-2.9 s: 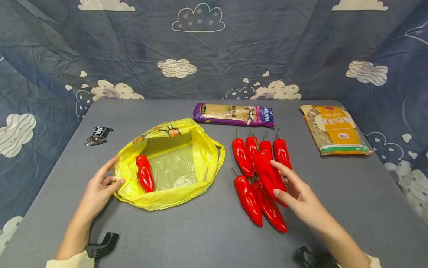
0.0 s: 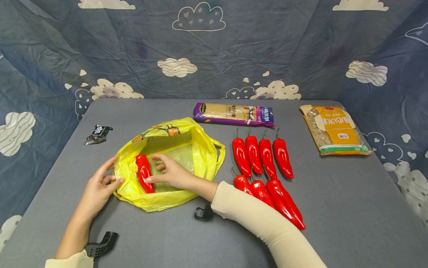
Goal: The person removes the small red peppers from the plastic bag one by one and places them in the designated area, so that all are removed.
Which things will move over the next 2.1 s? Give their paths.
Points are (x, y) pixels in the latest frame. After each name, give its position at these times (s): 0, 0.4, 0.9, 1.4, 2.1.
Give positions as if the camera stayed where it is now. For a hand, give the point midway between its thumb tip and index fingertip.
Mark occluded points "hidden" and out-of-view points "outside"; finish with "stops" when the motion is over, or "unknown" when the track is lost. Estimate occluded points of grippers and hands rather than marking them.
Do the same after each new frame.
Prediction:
red pepper: (144, 173) (145, 174) (146, 173) (161, 170) (220, 167)
right hand: (156, 167) (147, 169) (148, 171) (164, 167) (226, 167)

